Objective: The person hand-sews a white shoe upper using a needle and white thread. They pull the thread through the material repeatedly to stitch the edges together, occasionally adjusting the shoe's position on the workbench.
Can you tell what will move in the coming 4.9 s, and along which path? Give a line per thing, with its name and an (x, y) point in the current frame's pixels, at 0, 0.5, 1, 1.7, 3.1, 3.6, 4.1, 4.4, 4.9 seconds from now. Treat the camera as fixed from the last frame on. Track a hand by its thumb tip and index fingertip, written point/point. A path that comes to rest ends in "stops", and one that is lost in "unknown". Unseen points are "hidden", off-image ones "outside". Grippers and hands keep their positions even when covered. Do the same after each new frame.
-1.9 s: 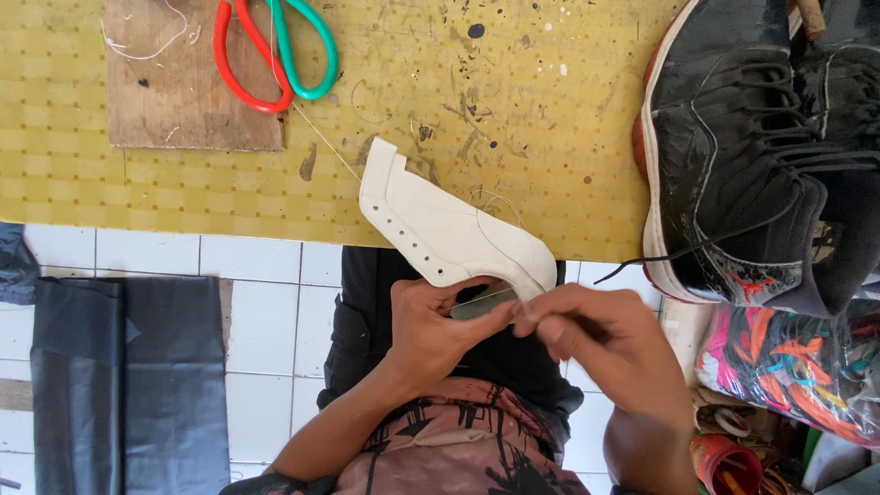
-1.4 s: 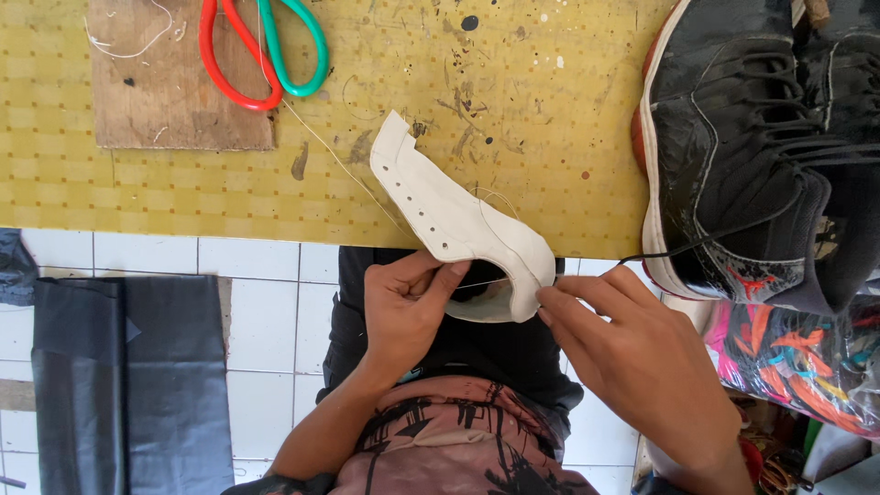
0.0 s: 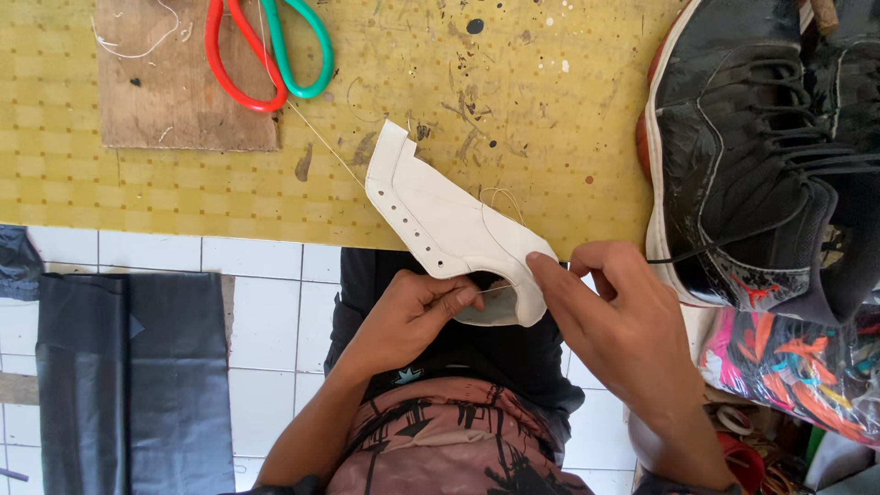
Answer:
white shoe upper: (461, 231) (464, 230) (467, 233) (507, 220) (439, 214) (450, 218) stops
white sewing thread: (492, 289) (484, 286) (591, 288) (583, 302) (550, 337) (433, 306) (430, 302) (434, 297) (433, 293)
sewing needle awl with dark handle: hidden hidden hidden hidden (729, 460) (544, 304) hidden hidden hidden
left hand: (474, 290)/(479, 315) (449, 282)/(459, 314) (431, 282)/(428, 313) (516, 319)/(501, 291) (499, 281)/(478, 270) (500, 289)/(488, 279) (485, 292)/(487, 275) (491, 285)/(486, 285) (487, 284)/(486, 283)
right hand: (547, 276)/(536, 257) (538, 267)/(533, 254) (749, 309)/(716, 300) (615, 312)/(629, 302) (668, 415)/(652, 367) (538, 310)/(536, 290) (511, 278)/(508, 279) (515, 285)/(516, 287) (512, 286)/(510, 291)

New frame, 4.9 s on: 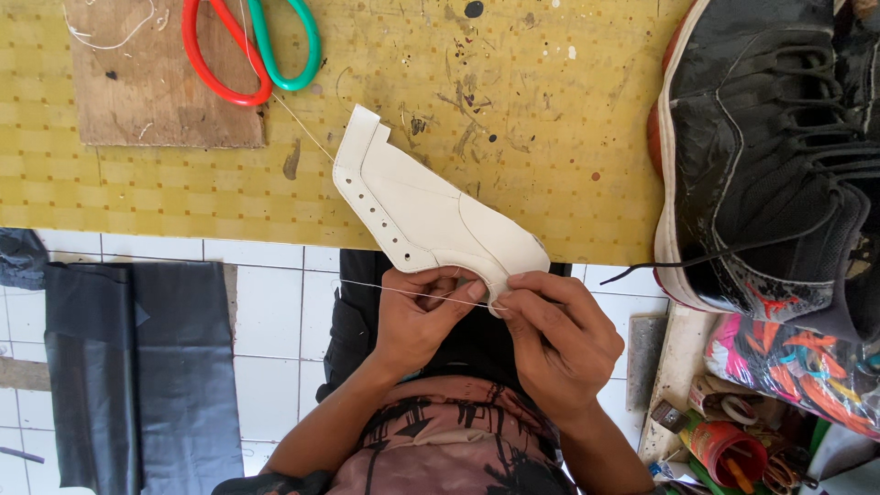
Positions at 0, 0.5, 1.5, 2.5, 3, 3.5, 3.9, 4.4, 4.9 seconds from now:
white shoe upper: (443, 220) (443, 220) (440, 236) (386, 165) (411, 175) (434, 202) (438, 211) (436, 213) (424, 216)
white sewing thread: (426, 296) (426, 295) (431, 344) (382, 317) (384, 317) (365, 324) (360, 346) stops
sewing needle awl with dark handle: hidden hidden (531, 341) (494, 300) (474, 279) (450, 260) (436, 258) (431, 260) (435, 274)
left hand: (483, 287)/(482, 285) (484, 287)/(484, 287) (496, 311)/(487, 297) (422, 243)/(416, 230) (425, 245)/(429, 225) (422, 263)/(428, 246) (419, 274)/(405, 244) (415, 263)/(415, 253) (411, 258)/(414, 258)
right hand: (508, 291)/(506, 297) (504, 292)/(503, 298) (508, 318)/(509, 315) (519, 307)/(499, 265) (483, 297)/(469, 253) (450, 266)/(430, 231) (442, 261)/(433, 242) (438, 260)/(426, 238) (444, 285)/(428, 258)

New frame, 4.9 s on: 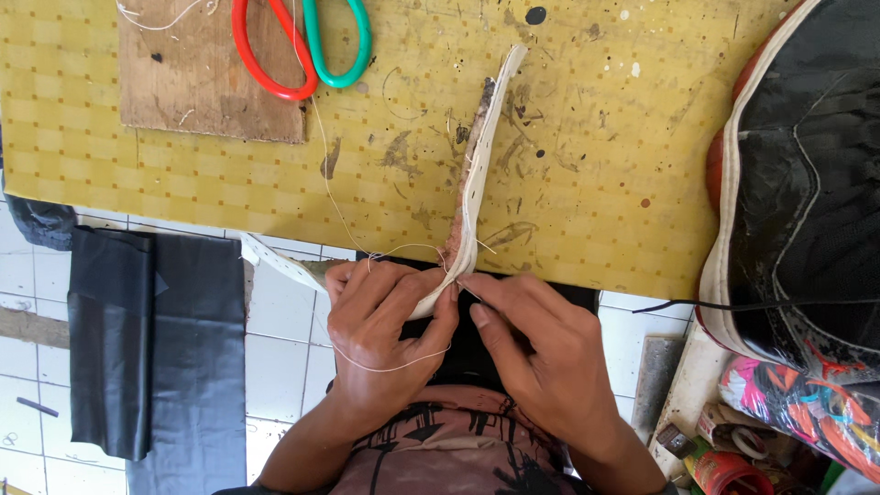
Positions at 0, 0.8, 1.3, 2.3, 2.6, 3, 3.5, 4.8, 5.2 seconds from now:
white shoe upper: (465, 234) (466, 238) (472, 235) (484, 246) (480, 250) (500, 242) (496, 234) stops
white sewing thread: (385, 370) (390, 377) (401, 390) (411, 398) (410, 401) (403, 361) (395, 329) (413, 367) (415, 376)
sewing needle awl with dark handle: (470, 296) (475, 297) (480, 294) (478, 289) (477, 291) (521, 286) (496, 281) (528, 334) (533, 335)
left hand: (447, 276)/(451, 277) (455, 279)/(454, 281) (468, 283)/(462, 284) (469, 282)/(465, 292) (471, 283)/(464, 294) (469, 288)/(472, 264) (430, 297)/(436, 306) (498, 309)/(475, 293) (493, 303)/(473, 294)
right hand: (480, 308)/(465, 278) (486, 306)/(468, 280) (491, 304)/(464, 264) (487, 291)/(473, 280) (488, 290)/(472, 282) (522, 285)/(524, 283) (519, 289)/(516, 287) (555, 339)/(530, 353) (533, 340)/(514, 309)

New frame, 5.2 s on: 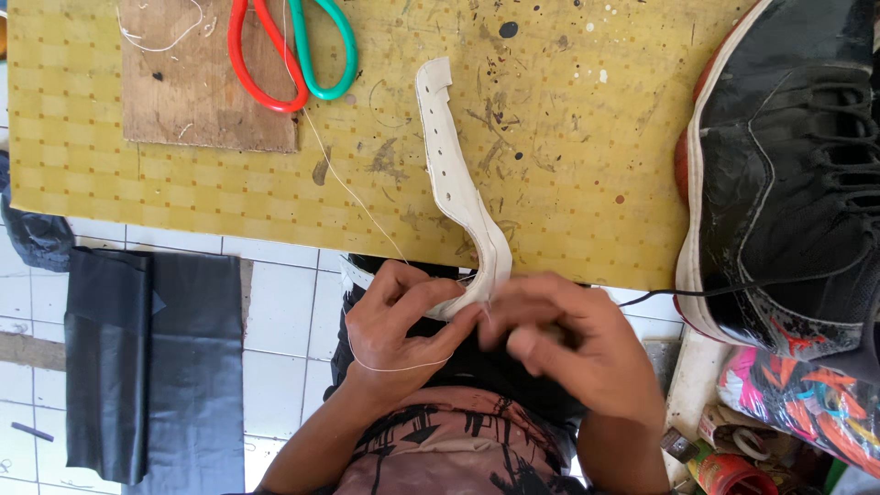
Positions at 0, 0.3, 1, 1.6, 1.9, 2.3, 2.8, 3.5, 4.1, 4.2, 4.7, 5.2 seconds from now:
white shoe upper: (481, 231) (486, 232) (488, 231) (497, 240) (495, 227) (473, 242) (449, 217) stops
white sewing thread: (406, 367) (409, 365) (413, 369) (424, 361) (416, 349) (418, 326) (419, 277) (428, 275) (435, 273) (436, 274) (435, 274) (520, 357)
sewing needle awl with dark handle: (516, 323) (520, 324) (523, 314) (526, 304) (516, 301) (542, 312) (546, 315) (550, 288) (595, 313) (604, 313) hidden hidden
left hand: (478, 297)/(459, 288) (468, 293)/(461, 291) (471, 305)/(455, 305) (494, 317)/(484, 308) (471, 288)/(470, 300) (443, 272)/(453, 308) (373, 232)/(408, 261) (360, 227)/(383, 257) (357, 228)/(384, 258) (360, 227)/(385, 257) (363, 226)/(387, 256) (435, 262)/(453, 265)
right hand: (516, 328)/(497, 301) (493, 332)/(482, 320) (486, 289)/(478, 282) (524, 308)/(526, 319) (521, 315)/(526, 318) (532, 306)/(548, 319) (573, 264)/(562, 291) (566, 245)/(557, 274) (587, 269)/(637, 251) (595, 271)/(655, 248) (598, 385)/(572, 308) unknown

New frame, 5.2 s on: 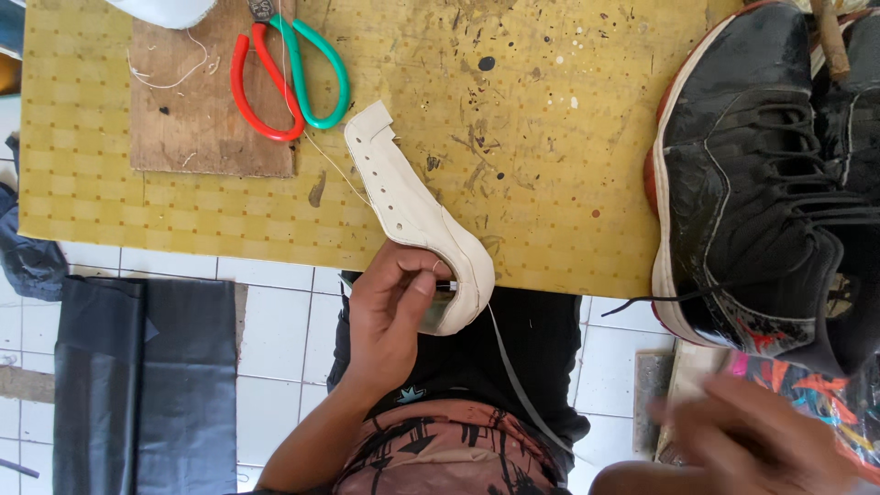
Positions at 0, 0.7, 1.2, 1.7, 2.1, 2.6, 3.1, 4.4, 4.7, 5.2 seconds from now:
white shoe upper: (440, 234) (440, 231) (440, 235) (440, 236) (437, 233) (436, 234) (435, 235) (441, 265) (449, 271) (449, 271)
white sewing thread: (506, 360) (433, 279) (436, 283) (390, 291) (436, 284) (439, 286) (444, 290) (470, 299) (485, 304) (472, 281)
sewing needle awl with dark handle: hidden (494, 309) (490, 333) (493, 339) (495, 335) (485, 319) (487, 319) (603, 294) (532, 311) (477, 303)
left hand: (424, 273)/(441, 276) (446, 287)/(450, 282) (447, 288)/(442, 280) (334, 295)/(359, 331) (441, 297)/(441, 287) (445, 295)/(444, 291) (447, 294)/(451, 294) (437, 301)/(442, 286) (454, 295)/(453, 277) (453, 289)/(449, 283)

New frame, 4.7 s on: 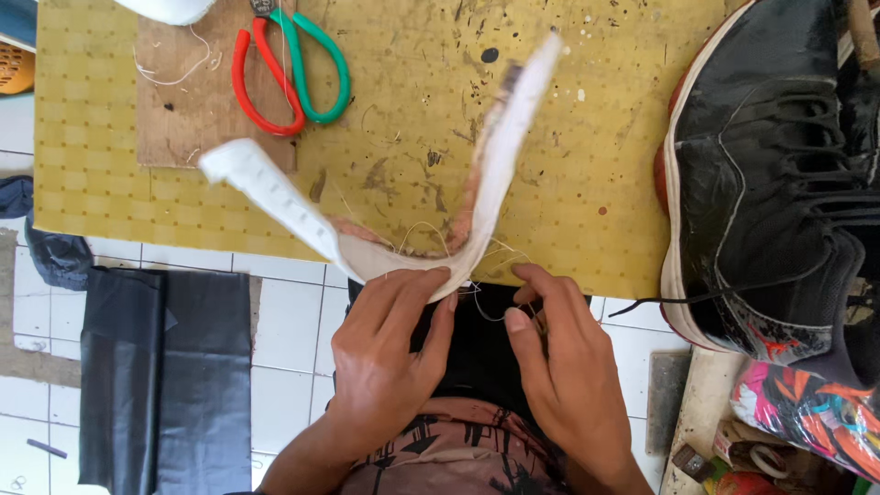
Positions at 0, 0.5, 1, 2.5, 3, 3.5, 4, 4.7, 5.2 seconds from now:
white shoe upper: (443, 268) (443, 268) (438, 268) (434, 268) (432, 270) (432, 267) (453, 237) (451, 234) (466, 225)
white sewing thread: (478, 302) (467, 279) (425, 226) (424, 226) (422, 227) (419, 229) (390, 259) (370, 239) (448, 278)
sewing needle awl with dark handle: (529, 311) (471, 302) (467, 296) (465, 287) (463, 286) (461, 280) (463, 278) (455, 277) (469, 266)
left hand: (447, 293)/(446, 275) (446, 286)/(442, 281) (444, 286)/(444, 284) (452, 286)/(449, 288) (453, 286)/(451, 289) (456, 286)/(451, 288) (432, 301)/(442, 265) (430, 278)/(442, 244) (439, 284)/(450, 279)
right hand: (518, 311)/(514, 268) (484, 313)/(467, 287) (479, 306)/(465, 282) (476, 291)/(461, 277) (474, 286)/(462, 275) (473, 281)/(460, 275) (478, 283)/(479, 274) (470, 286)/(495, 293) (486, 281)/(500, 277)

